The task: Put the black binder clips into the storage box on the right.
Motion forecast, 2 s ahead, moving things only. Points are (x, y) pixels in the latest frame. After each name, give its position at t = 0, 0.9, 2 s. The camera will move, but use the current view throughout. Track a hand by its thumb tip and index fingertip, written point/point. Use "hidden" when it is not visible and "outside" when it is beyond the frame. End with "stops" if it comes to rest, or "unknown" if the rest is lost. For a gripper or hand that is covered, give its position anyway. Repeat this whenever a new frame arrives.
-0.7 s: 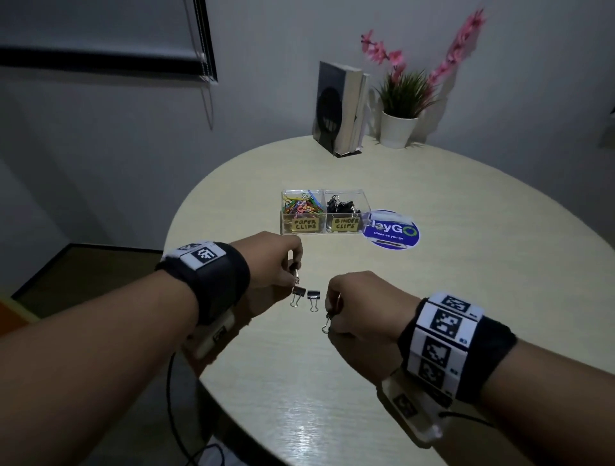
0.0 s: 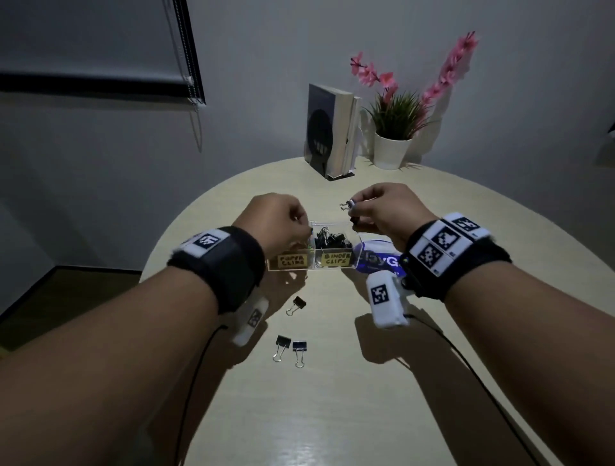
black binder clip: (282, 345) (282, 346) (343, 222)
left hand: (306, 226)/(306, 228) (284, 315)/(294, 309) (312, 227)/(307, 224)
right hand: (350, 216)/(352, 210) (282, 361)/(287, 335) (351, 224)/(346, 224)

